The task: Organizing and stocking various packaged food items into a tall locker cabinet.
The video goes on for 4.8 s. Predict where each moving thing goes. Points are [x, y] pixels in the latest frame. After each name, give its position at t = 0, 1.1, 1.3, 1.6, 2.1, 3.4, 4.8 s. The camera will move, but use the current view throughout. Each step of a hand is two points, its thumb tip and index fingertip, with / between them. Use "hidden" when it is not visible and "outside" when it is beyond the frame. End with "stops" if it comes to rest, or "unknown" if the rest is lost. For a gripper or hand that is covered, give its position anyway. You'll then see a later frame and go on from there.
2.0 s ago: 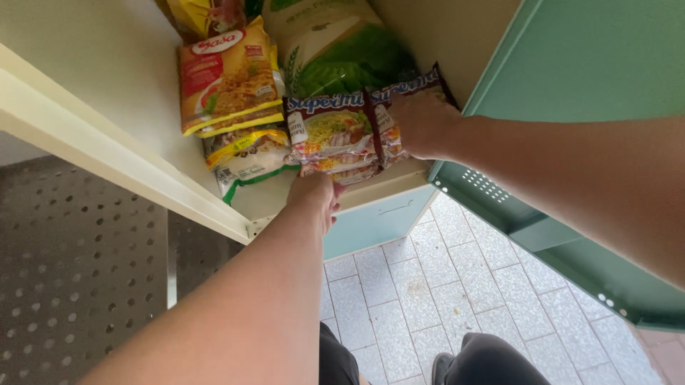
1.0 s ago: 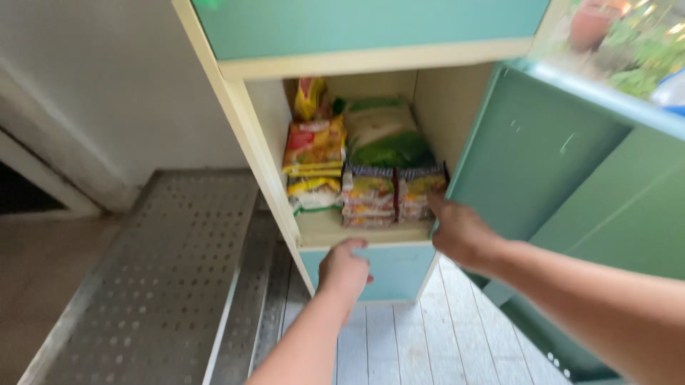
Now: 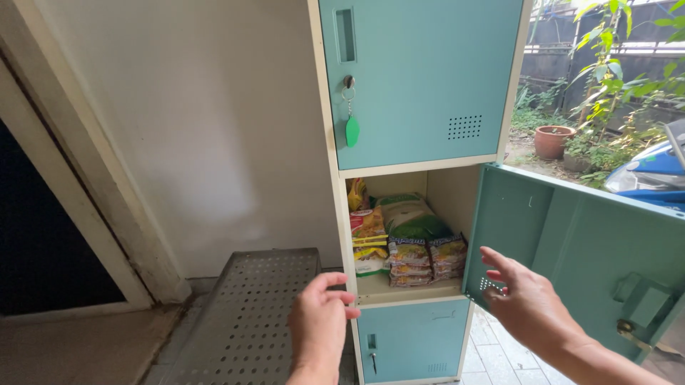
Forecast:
teal locker door with purple key fob: [578, 267] [578, 267] [578, 267] [578, 267] [578, 267] [572, 286] [568, 284]
left hand: [344, 314]/[358, 283] [383, 291]/[396, 264] [377, 293]/[389, 268] [367, 289]/[378, 265] [368, 318]/[374, 290] [432, 294]/[440, 269] [356, 313]/[367, 285]
right hand: [484, 295]/[473, 253] [553, 306]/[555, 250] [560, 300]/[560, 246] [578, 284]/[580, 229] [637, 273]/[646, 224] [675, 276]/outside [647, 289]/[656, 250]

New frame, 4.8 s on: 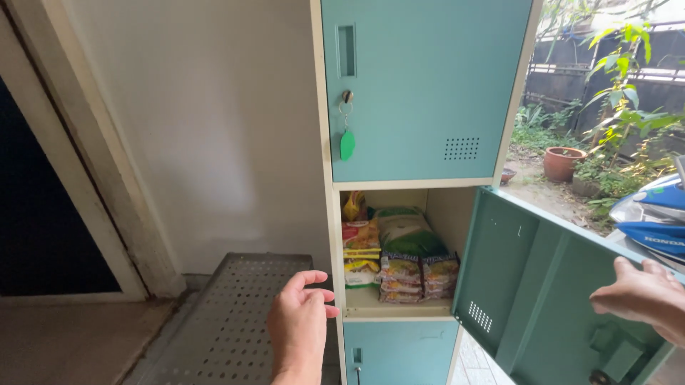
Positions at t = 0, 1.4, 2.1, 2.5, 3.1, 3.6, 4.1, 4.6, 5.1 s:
left hand: [314, 306]/[329, 282] [376, 36]/[386, 22] [375, 7]/outside [376, 22]/outside [363, 40]/outside [360, 34]/outside [358, 15]/outside [362, 1]/outside outside
right hand: [609, 309]/[623, 271] [446, 20]/outside [494, 17]/outside [519, 36]/[528, 14] [549, 76]/[564, 74] [576, 55]/[581, 56] [581, 16]/[590, 23] [583, 15]/outside outside

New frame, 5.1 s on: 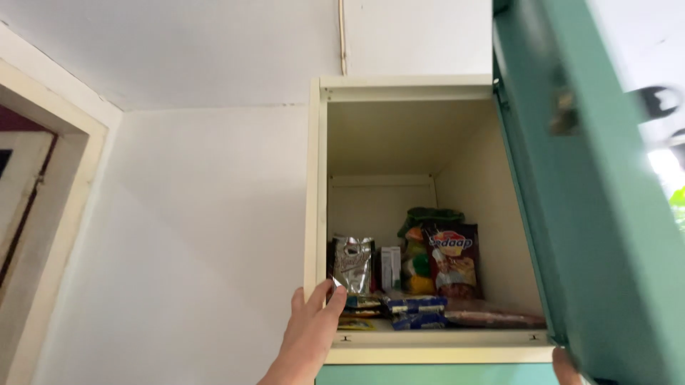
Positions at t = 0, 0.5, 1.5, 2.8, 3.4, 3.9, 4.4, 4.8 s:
teal locker door with gold key charm: [583, 198] [463, 217] [427, 241] [447, 289] [447, 316] [447, 316] hidden hidden
left hand: [339, 292]/[331, 285] [282, 234]/[350, 251] [308, 321]/[312, 301] outside/[232, 350] outside outside outside unknown
right hand: [587, 369]/[587, 340] outside/[542, 341] outside/[471, 326] [320, 318]/[330, 310] outside outside outside unknown

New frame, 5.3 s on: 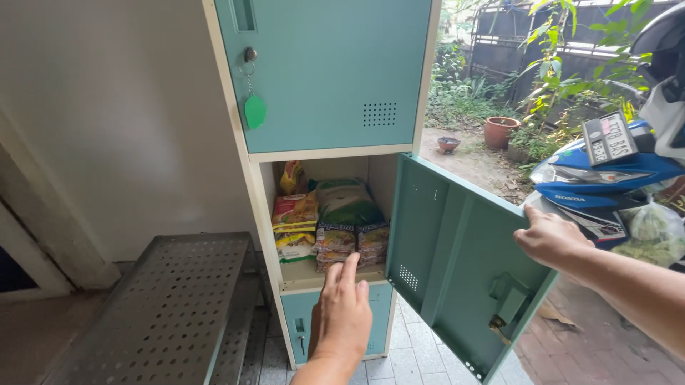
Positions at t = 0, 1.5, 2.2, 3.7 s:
teal locker door with purple key fob: [458, 262] [289, 231] [305, 203] [292, 203]
left hand: [358, 282]/[356, 255] [240, 291]/[246, 293] [253, 208]/[261, 182] [220, 198]/[221, 170]
right hand: [523, 234]/[529, 208] [261, 203]/[275, 235] [293, 192]/[302, 178] [310, 185]/[324, 158]

